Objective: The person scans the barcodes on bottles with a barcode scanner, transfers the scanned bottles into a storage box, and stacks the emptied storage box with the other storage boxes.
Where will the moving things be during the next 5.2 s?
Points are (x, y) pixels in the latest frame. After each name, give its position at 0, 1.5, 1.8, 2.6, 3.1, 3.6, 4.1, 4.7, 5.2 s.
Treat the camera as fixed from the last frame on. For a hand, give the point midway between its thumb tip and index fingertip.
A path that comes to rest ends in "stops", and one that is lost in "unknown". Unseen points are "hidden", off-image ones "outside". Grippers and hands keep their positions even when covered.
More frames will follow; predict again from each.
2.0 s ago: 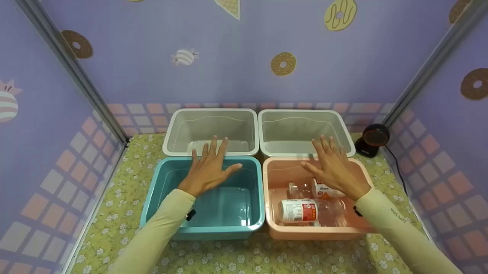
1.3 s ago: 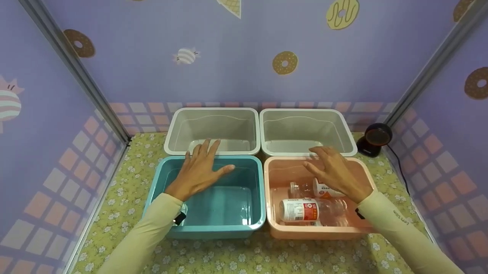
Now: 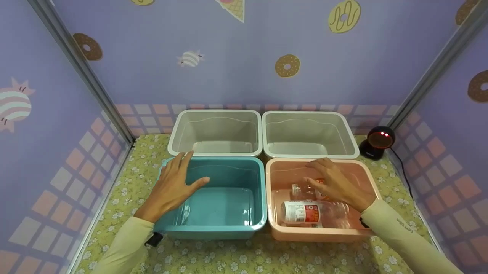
clear bottle with wide white and red label: (313, 212) (313, 212) (313, 212) (313, 212) (313, 211) (314, 212) (312, 209) (314, 205) (320, 196)
left hand: (197, 162) (165, 192) (162, 196) stops
right hand: (302, 169) (299, 185) (296, 188) (301, 200) (303, 205) (305, 206) (304, 205) (304, 199) (313, 191)

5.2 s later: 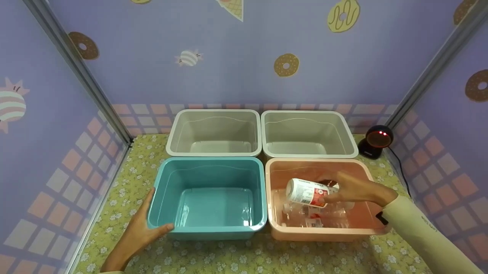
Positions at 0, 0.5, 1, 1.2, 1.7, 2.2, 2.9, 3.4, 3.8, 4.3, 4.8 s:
clear bottle with wide white and red label: (319, 196) (326, 190) (332, 185) (335, 182) (344, 178) (354, 174) (369, 170) (373, 164) (377, 160) stops
right hand: (313, 191) (319, 186) (324, 179) (326, 176) (339, 173) (350, 169) (366, 164) (371, 160) (374, 158) (377, 159) (374, 161)

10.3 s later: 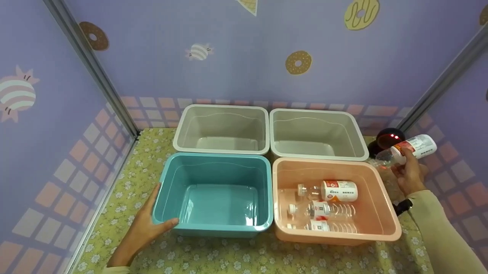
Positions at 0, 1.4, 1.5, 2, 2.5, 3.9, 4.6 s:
clear bottle with wide white and red label: hidden (402, 137) (401, 135) (391, 132) (376, 131) (343, 139) (332, 138)

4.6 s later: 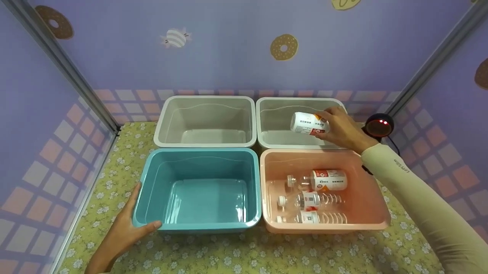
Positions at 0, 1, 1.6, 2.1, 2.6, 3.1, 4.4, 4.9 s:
clear bottle with wide white and red label: (320, 126) (310, 132) (305, 136) (303, 136) (300, 138) (286, 142) stops
right hand: (312, 123) (301, 129) (293, 133) (291, 135) (293, 139) (295, 133) (295, 158) (293, 174)

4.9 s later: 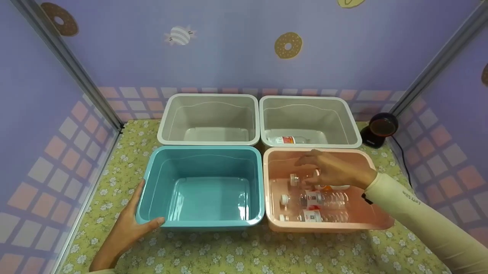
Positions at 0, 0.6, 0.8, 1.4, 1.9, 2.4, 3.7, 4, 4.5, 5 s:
right hand: (296, 173) (295, 182) (295, 185) (293, 193) (291, 196) (288, 193) (288, 197) (295, 197) (293, 193) (297, 190)

